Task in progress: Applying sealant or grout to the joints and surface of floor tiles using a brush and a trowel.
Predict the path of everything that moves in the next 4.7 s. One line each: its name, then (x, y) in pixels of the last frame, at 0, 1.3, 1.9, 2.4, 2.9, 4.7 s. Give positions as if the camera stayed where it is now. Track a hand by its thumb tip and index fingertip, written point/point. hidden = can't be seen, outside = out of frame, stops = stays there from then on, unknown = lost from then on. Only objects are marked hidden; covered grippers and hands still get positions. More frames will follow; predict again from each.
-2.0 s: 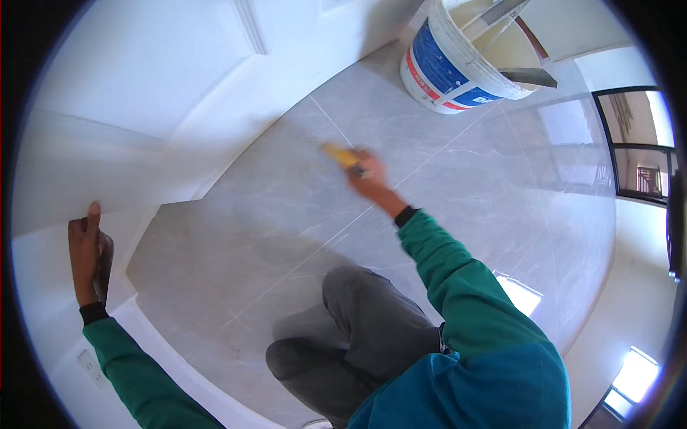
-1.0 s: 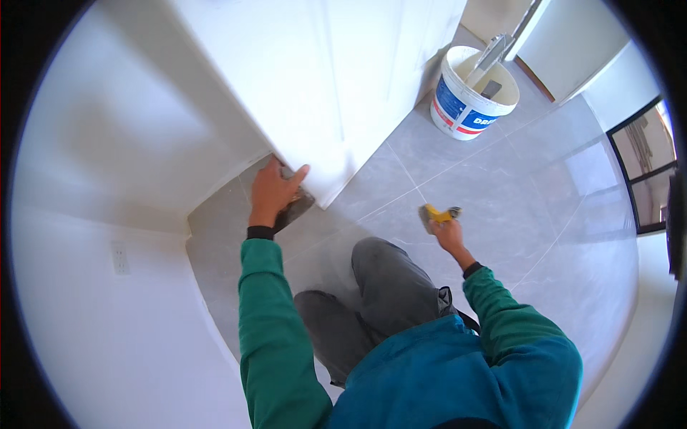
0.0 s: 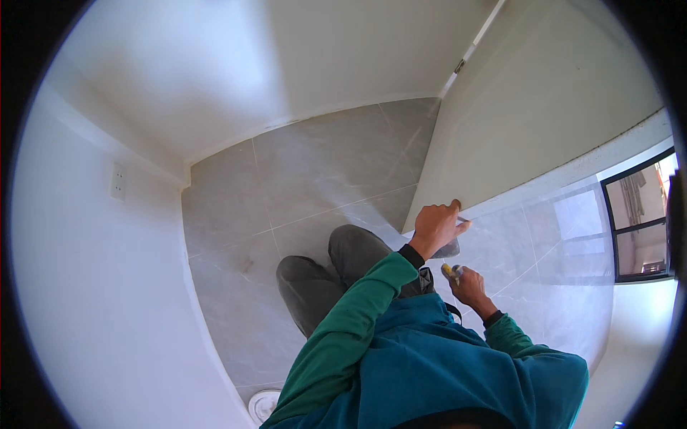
yellow-handled paintbrush: (451, 273) (402, 123) (422, 104) (393, 124) (297, 149) (414, 128)
flat metal scraper trowel: (448, 248) (272, 294) (278, 297) (276, 296) (287, 289) (285, 302)
white panelled door: (537, 113) (498, 158) stops
left hand: (468, 223)/(450, 211) (263, 285)/(270, 290) (260, 287)/(266, 292) (262, 287)/(269, 290) (272, 285)/(277, 286) (272, 296)/(283, 296)
right hand: (452, 279)/(457, 275) (384, 125)/(389, 127) (413, 114)/(419, 103) (412, 124)/(417, 115) (304, 153)/(304, 149) (404, 139)/(406, 136)

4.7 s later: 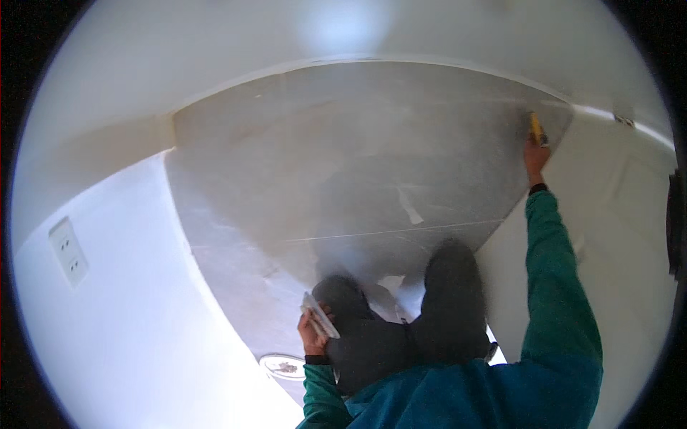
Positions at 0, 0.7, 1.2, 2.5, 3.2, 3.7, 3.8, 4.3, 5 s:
yellow-handled paintbrush: (537, 128) (388, 73) (360, 65) (221, 120) (186, 119) (186, 208) (171, 173) (208, 178) (182, 169)
flat metal scraper trowel: (320, 316) (328, 316) (318, 329) (326, 357) (322, 354) (324, 357) stops
left hand: (305, 310)/(316, 303) (314, 310)/(321, 304) (306, 326)/(313, 316) (312, 360)/(318, 352) (309, 357)/(316, 348) (312, 358)/(317, 350) stops
right hand: (518, 133)/(520, 128) (356, 93)/(366, 86) (344, 88)/(352, 84) (232, 122)/(224, 106) (198, 129)/(186, 119) (188, 195)/(175, 189) (186, 195)/(171, 186) (217, 181)/(205, 164) (193, 169)/(182, 158)

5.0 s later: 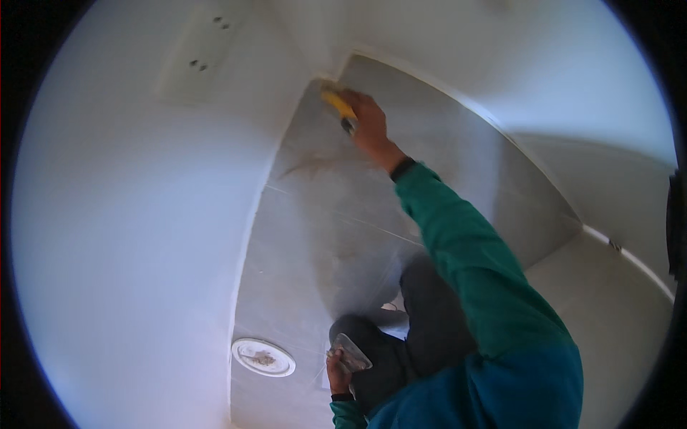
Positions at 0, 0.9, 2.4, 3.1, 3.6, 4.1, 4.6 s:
yellow-handled paintbrush: (338, 105) (327, 170) (363, 303) (363, 303) (363, 303) (369, 293) (347, 296)
flat metal scraper trowel: (350, 354) (342, 354) (419, 256) (463, 230) (432, 211) (303, 362) (324, 352)
left hand: (338, 353)/(340, 346) (327, 351)/(331, 345) (366, 359)/(360, 336) (362, 351)/(347, 341) (361, 348)/(347, 338) (306, 363)/(296, 348) (318, 361)/(326, 356)
right hand: (347, 115)/(347, 97) (339, 180)/(346, 171) (428, 266)/(435, 253) (459, 224)/(465, 224) (433, 212)/(437, 210) (353, 317)/(365, 296) (341, 309)/(339, 298)

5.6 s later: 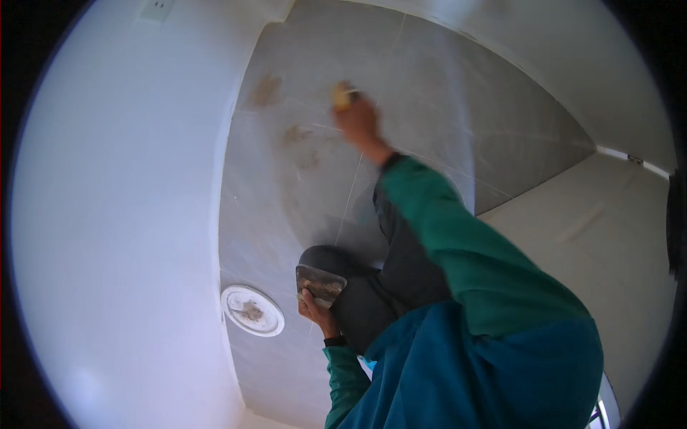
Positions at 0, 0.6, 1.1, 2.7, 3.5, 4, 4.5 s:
yellow-handled paintbrush: (342, 97) (360, 106) (376, 143) (456, 120) (322, 86) (268, 98) (329, 23)
flat metal scraper trowel: (320, 286) (318, 284) (321, 278) (380, 180) (310, 270) (310, 263) (315, 254)
left hand: (303, 292)/(312, 285) (305, 287)/(312, 282) (308, 284)/(314, 280) (390, 191)/(389, 172) (305, 276)/(311, 269) (305, 269)/(315, 264) (308, 256)/(316, 256)
right hand: (343, 108)/(352, 101) (346, 125)/(349, 108) (343, 159)/(348, 135) (443, 121)/(450, 104) (312, 96)/(313, 84) (279, 102)/(274, 91) (333, 28)/(333, 16)

